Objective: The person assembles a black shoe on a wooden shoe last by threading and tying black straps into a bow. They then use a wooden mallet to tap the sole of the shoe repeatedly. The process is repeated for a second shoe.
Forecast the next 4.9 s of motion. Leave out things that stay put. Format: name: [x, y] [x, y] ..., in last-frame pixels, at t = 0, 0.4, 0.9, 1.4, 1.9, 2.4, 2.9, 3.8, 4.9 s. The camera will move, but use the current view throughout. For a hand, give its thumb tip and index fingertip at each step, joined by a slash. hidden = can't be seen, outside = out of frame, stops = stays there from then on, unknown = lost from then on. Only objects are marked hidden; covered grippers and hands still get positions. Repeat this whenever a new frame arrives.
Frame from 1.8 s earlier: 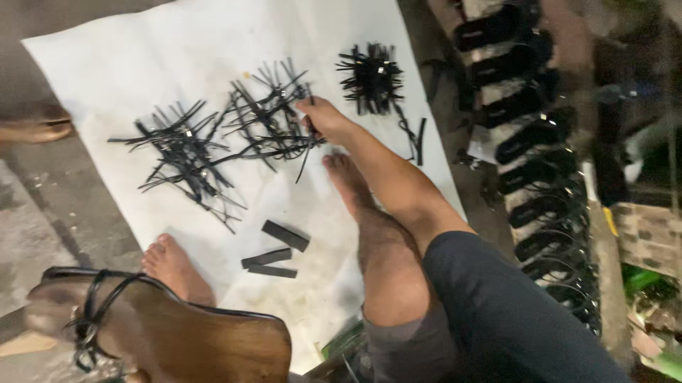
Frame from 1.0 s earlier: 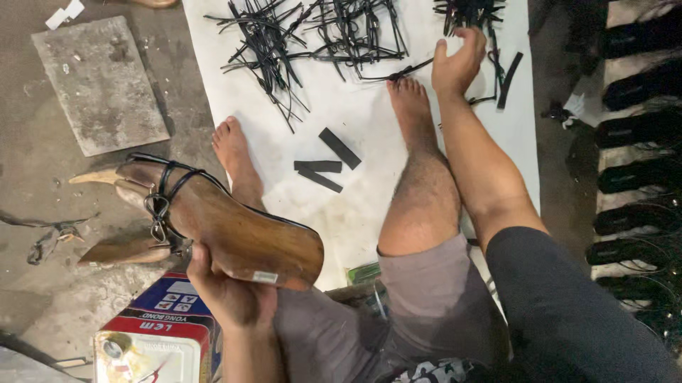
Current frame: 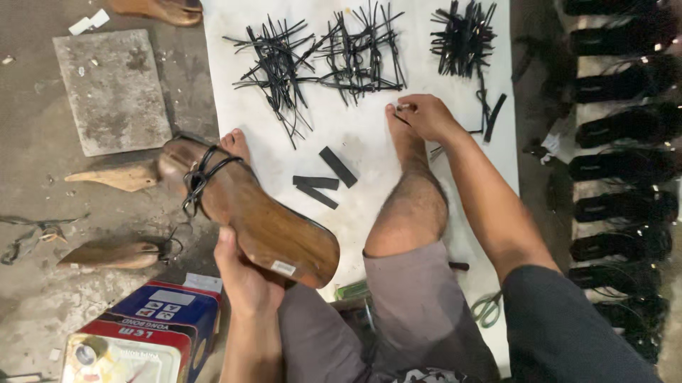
wooden shoe last with black strappy sandal: [252, 213] [413, 332] [415, 348] [430, 334] stops
black strap with bow: [409, 113] [534, 288] outside outside [374, 336] [368, 319] outside outside outside
left hand: [227, 233]/[251, 204] [403, 380]/[385, 320] outside/[380, 346] outside [385, 343]/[384, 334] [393, 368]/[375, 311] outside/[409, 380] outside outside
right hand: [402, 110]/[402, 101] [539, 243]/[534, 220] outside outside [436, 362]/[429, 331] [419, 333]/[421, 320] outside/[478, 343] outside/[518, 378] outside/[474, 378]

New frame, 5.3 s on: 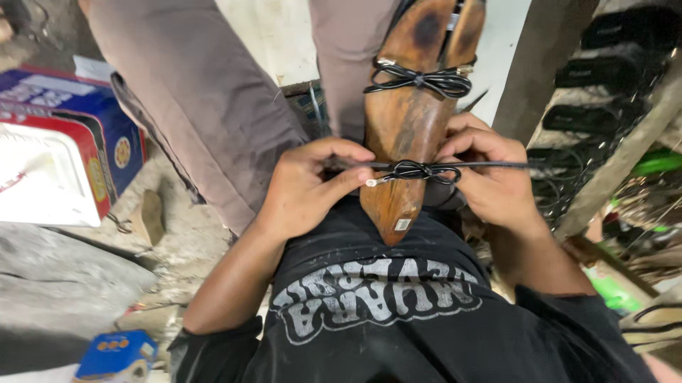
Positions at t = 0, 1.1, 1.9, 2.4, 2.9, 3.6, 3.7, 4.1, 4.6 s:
wooden shoe last with black strappy sandal: [413, 122] [413, 122] [413, 122] [413, 122] [413, 122] [482, 183] [474, 191] [485, 199] [485, 204]
black strap with bow: [424, 170] [447, 134] [446, 157] [439, 166] [431, 171] [496, 235] [515, 228] [488, 237] [483, 250]
left hand: [368, 176]/[366, 161] [457, 175]/[448, 119] [388, 179]/[386, 138] [371, 180]/[363, 155] [392, 176]/[389, 175] [419, 228]/[401, 211] [409, 223]/[397, 212] [382, 222]/[379, 222] [383, 225]/[369, 205]
right hand: [440, 169]/[444, 164] [467, 161]/[469, 152] [492, 161]/[510, 143] [474, 173]/[472, 166] [461, 173]/[455, 164] [471, 179]/[462, 171] [459, 179]/[452, 172] [445, 182]/[441, 177] [431, 188]/[431, 186]

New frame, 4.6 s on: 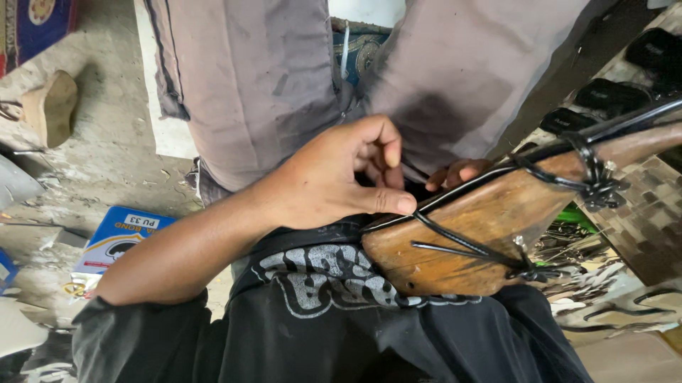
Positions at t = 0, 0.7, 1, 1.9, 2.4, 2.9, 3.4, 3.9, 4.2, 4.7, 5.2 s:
wooden shoe last with black strappy sandal: [499, 211] [502, 126] [430, 108] [479, 179] outside [387, 43] [504, 221] [480, 164] [449, 174] [436, 186] [448, 212]
black strap with bow: [522, 266] [384, 179] [295, 146] [273, 189] outside [428, 19] [435, 209] [473, 191] [480, 202] [486, 217] [466, 262]
left hand: [413, 203]/[398, 174] [403, 250]/[386, 117] [332, 197]/[369, 132] [319, 180]/[361, 132] [386, 142]/[363, 20] outside [422, 163]/[461, 134] [380, 210]/[371, 155] [386, 157]/[388, 154] [395, 153]/[399, 158] [394, 189]/[399, 159]
right hand: [440, 174]/[438, 172] [427, 198]/[438, 187] [417, 179]/[422, 167] [420, 230]/[421, 150] [427, 154]/[427, 99] [616, 139]/[598, 107] [503, 97]/outside [497, 56]/[509, 20] [527, 80]/[531, 47] [550, 111]/[549, 55] [544, 179]/[547, 109]

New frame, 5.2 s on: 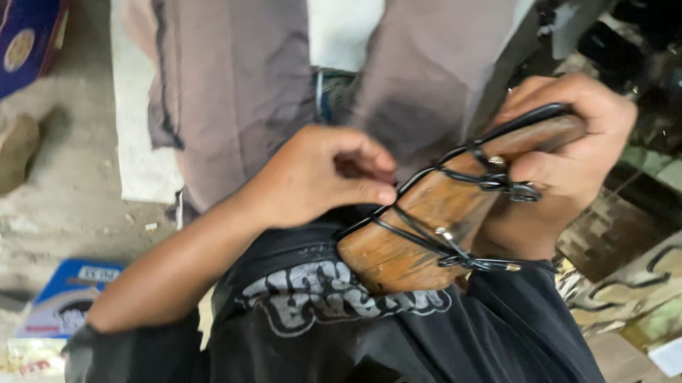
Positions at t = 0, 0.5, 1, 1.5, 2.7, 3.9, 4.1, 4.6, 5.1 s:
wooden shoe last with black strappy sandal: [453, 207] [448, 151] [417, 134] [342, 153] [401, 195] [404, 131] [373, 169] [279, 127] [313, 134]
black strap with bow: [462, 259] [434, 219] [401, 191] [288, 191] hidden [387, 114] [362, 145] [248, 107] [296, 119]
wooden-handled hammer: hidden hidden hidden hidden hidden hidden hidden [481, 135] [387, 185]
left hand: [391, 196]/[393, 169] [435, 253]/[395, 113] [416, 233]/[372, 127] [311, 225]/[366, 123] [360, 179]/[366, 70] [270, 105]/[268, 44] [218, 162]/[210, 96] [161, 101]/[150, 45] [223, 91]/[208, 52]
right hand: [527, 177]/[521, 118] [478, 95]/[496, 54] [533, 211]/[528, 200] [416, 184]/[406, 171] [420, 256]/[394, 178] [502, 98]/[503, 99] [513, 97]/[519, 89] [466, 146]/[509, 121] [363, 204]/[400, 175]

